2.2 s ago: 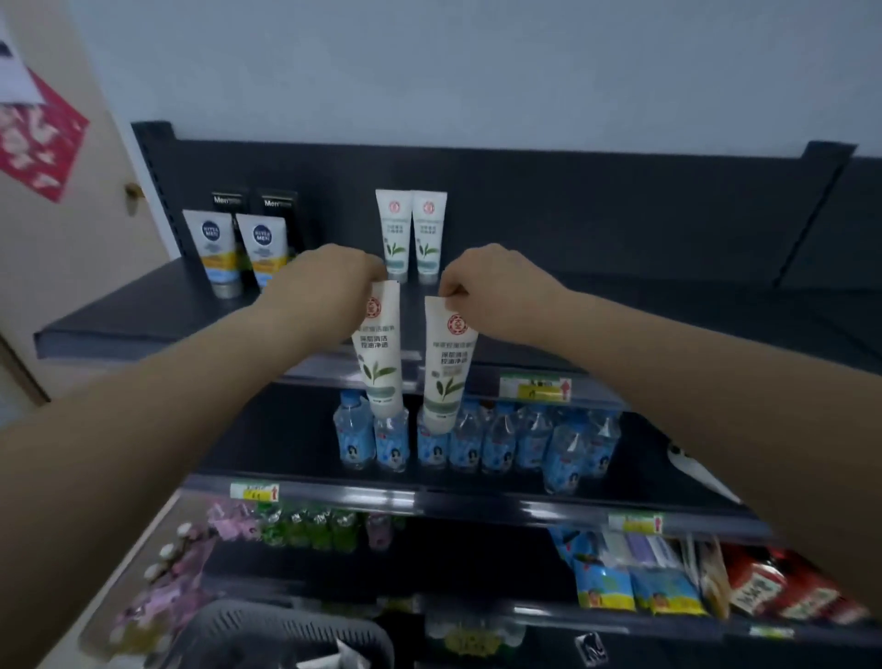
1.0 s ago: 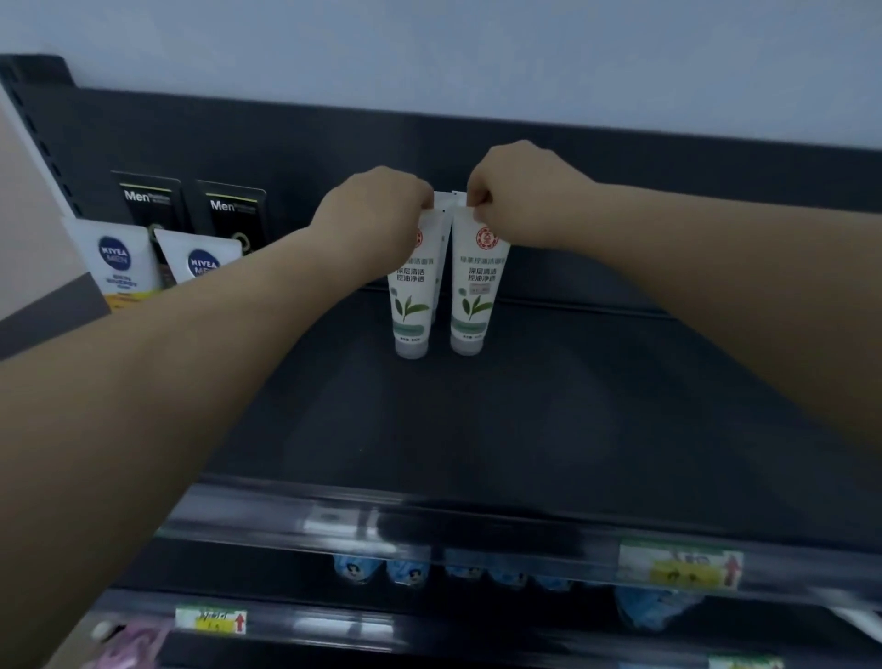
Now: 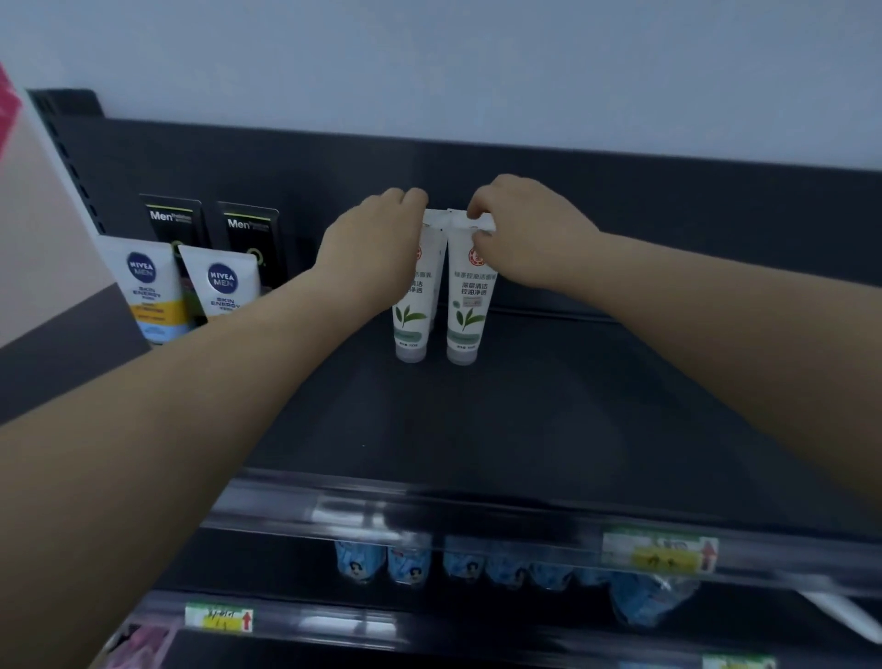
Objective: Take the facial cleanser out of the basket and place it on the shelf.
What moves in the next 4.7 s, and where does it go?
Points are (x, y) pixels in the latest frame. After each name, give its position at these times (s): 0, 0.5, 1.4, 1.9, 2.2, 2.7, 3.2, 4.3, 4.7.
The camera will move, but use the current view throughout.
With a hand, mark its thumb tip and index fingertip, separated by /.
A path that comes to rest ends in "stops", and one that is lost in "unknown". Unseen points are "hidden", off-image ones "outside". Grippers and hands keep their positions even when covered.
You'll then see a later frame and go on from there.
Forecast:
left hand: (407, 241)/(415, 204) (412, 374)/(414, 300) outside outside outside outside outside outside outside
right hand: (479, 227)/(471, 210) (470, 350)/(466, 301) outside outside outside outside outside outside outside

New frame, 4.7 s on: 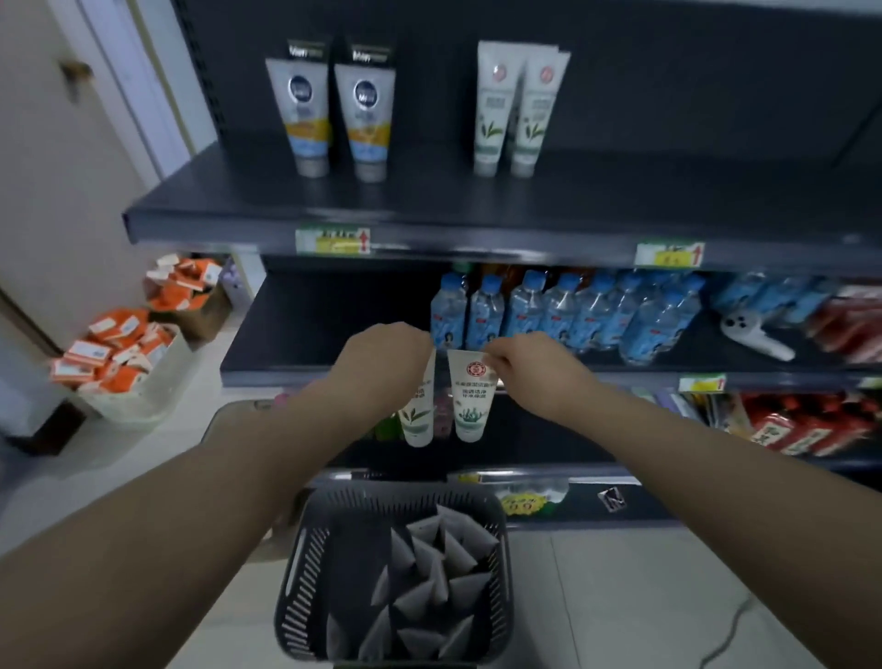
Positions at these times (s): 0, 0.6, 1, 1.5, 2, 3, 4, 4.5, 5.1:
white cleanser tube with green tea leaf: (419, 400) (517, 218) (509, 108) (506, 115) (501, 123) (506, 119) stops
white cleanser tube with seaweed picture: (471, 395) (554, 239) (569, 120) (550, 124) (543, 126) (547, 128) (549, 121) (554, 107) (554, 107)
left hand: (402, 357)/(416, 353) (515, 125)/(518, 142) (503, 31)/(511, 46) (495, 58)/(501, 72) (492, 63)/(502, 72) (496, 60)/(502, 71) (504, 66)/(505, 59) (453, 156)/(450, 112) (350, 440)/(331, 396)
right hand: (491, 354)/(504, 380) (588, 156)/(573, 178) (605, 36)/(586, 59) (570, 58)/(555, 74) (562, 64)/(549, 80) (560, 66)/(546, 73) (572, 63)/(549, 44) (498, 114)/(483, 83) (390, 379)/(363, 351)

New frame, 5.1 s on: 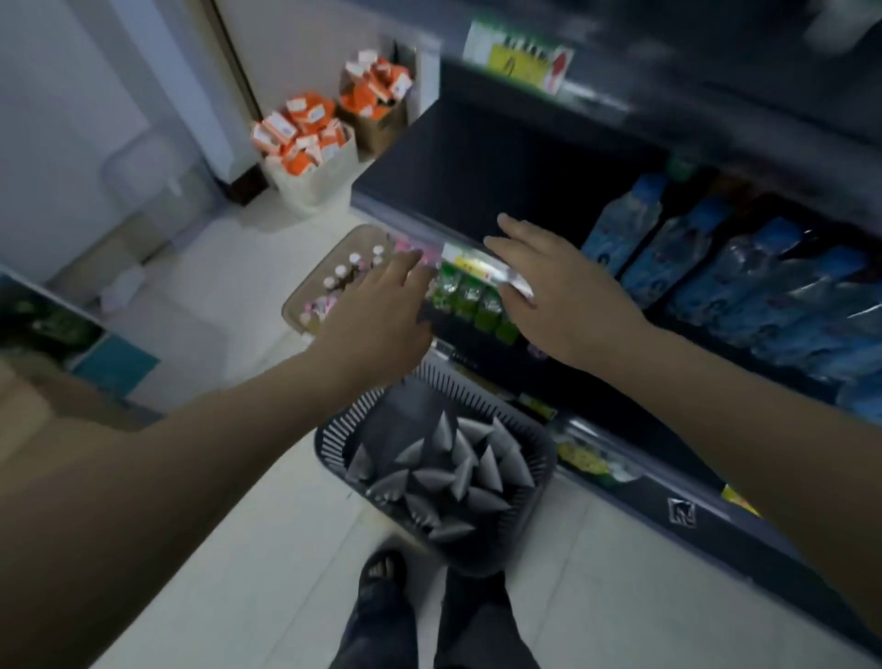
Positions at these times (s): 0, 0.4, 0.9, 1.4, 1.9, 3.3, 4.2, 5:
white cleanser tube with green tea leaf: (360, 465) (362, 459) (364, 455) (370, 448) (376, 442) (721, 8) outside outside
white cleanser tube with green tea leaf: (411, 452) (411, 452) (411, 452) (401, 452) (415, 430) (785, 109) outside outside
left hand: (427, 321)/(430, 262) (372, 407)/(373, 378) (354, 456)/(351, 455) (356, 451)/(366, 453) (351, 442)/(360, 430) outside outside outside
right hand: (502, 277)/(489, 225) (442, 384)/(432, 355) (414, 440)/(407, 435) (417, 445)/(406, 449) (426, 419)/(425, 427) outside outside outside

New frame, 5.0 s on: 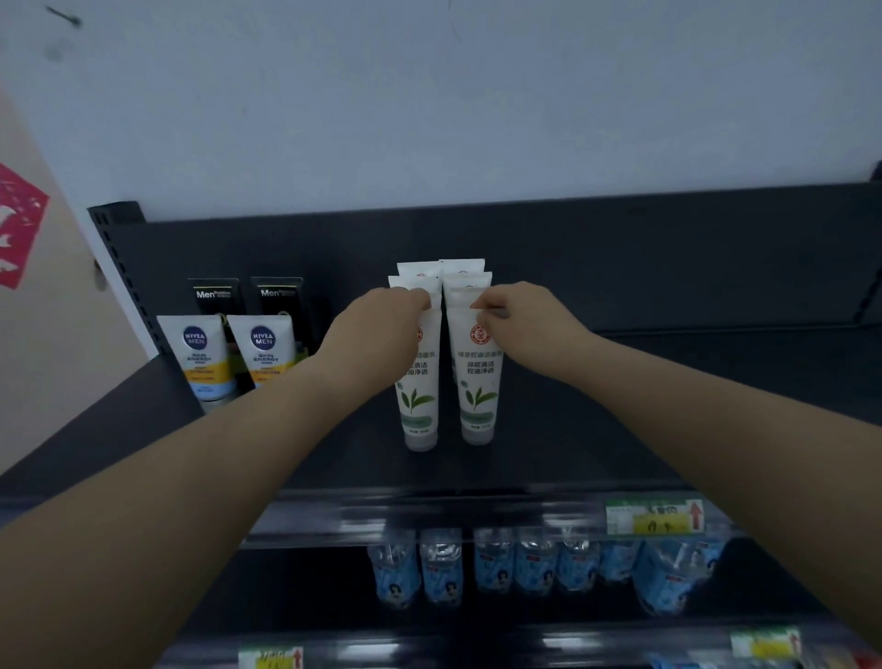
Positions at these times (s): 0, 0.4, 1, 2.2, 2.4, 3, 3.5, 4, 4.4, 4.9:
left hand: (403, 315)/(415, 317) (409, 322)/(417, 310) (408, 333)/(413, 300) outside outside outside outside outside outside outside
right hand: (487, 308)/(472, 320) (491, 315)/(473, 320) (494, 304)/(470, 296) outside outside outside outside outside outside outside

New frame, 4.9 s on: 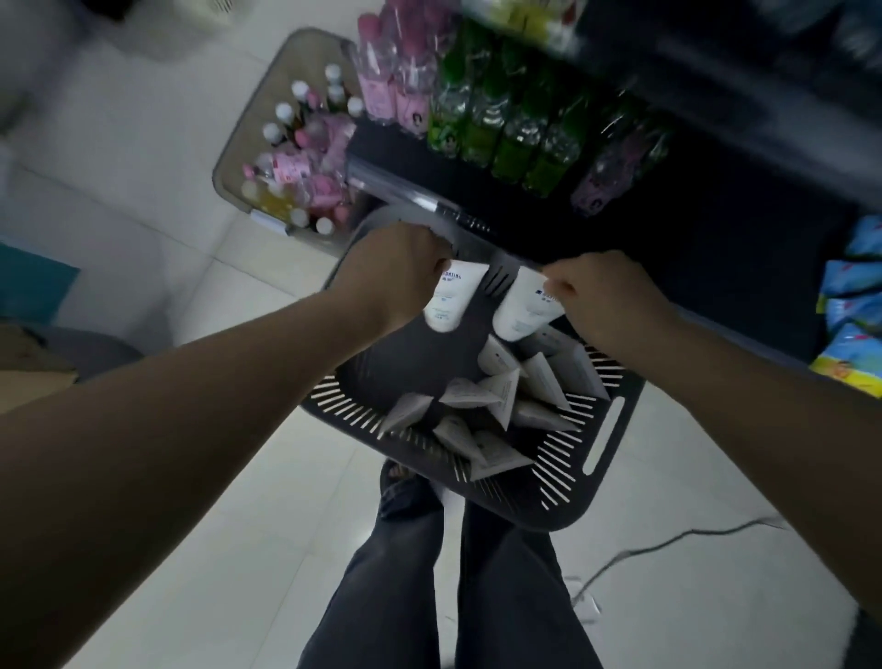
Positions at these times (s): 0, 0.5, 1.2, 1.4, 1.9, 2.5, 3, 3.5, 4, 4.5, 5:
short white cleanser tube with blue print: (453, 295) (643, 222) hidden hidden hidden hidden hidden hidden hidden hidden hidden
short white cleanser tube with blue print: (525, 305) (802, 262) hidden hidden hidden hidden hidden hidden hidden hidden hidden
left hand: (440, 250)/(437, 262) (609, 88)/(586, 143) unknown
right hand: (556, 275)/(554, 291) outside/(865, 192) unknown

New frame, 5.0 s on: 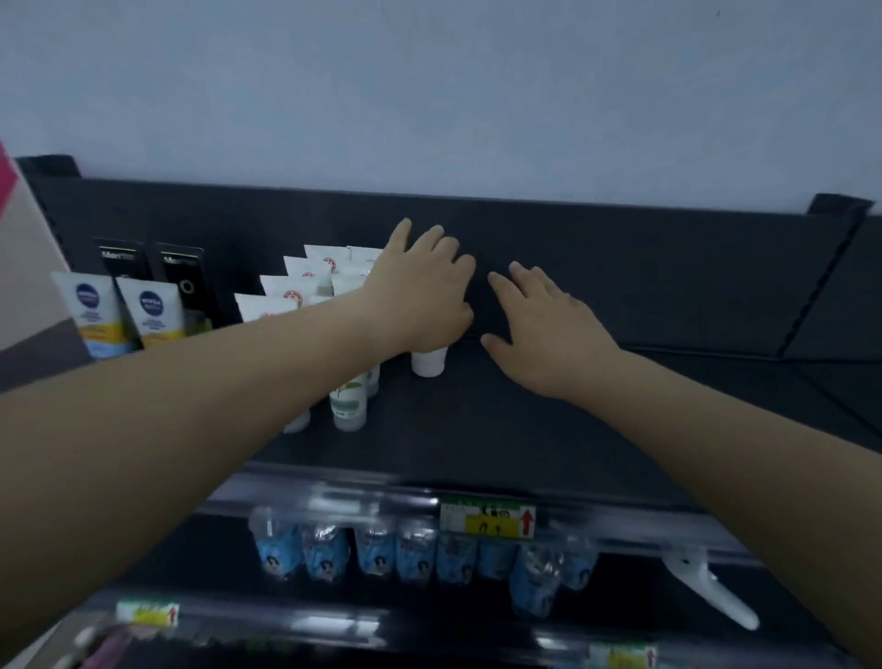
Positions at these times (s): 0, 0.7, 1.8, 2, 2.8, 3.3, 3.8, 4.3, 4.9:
left hand: (469, 299)/(465, 256) (360, 571)/(340, 475) outside outside outside outside outside outside (200, 593)/(214, 616)
right hand: (482, 334)/(491, 267) (383, 576)/(380, 467) outside outside outside outside outside outside (377, 597)/(381, 660)

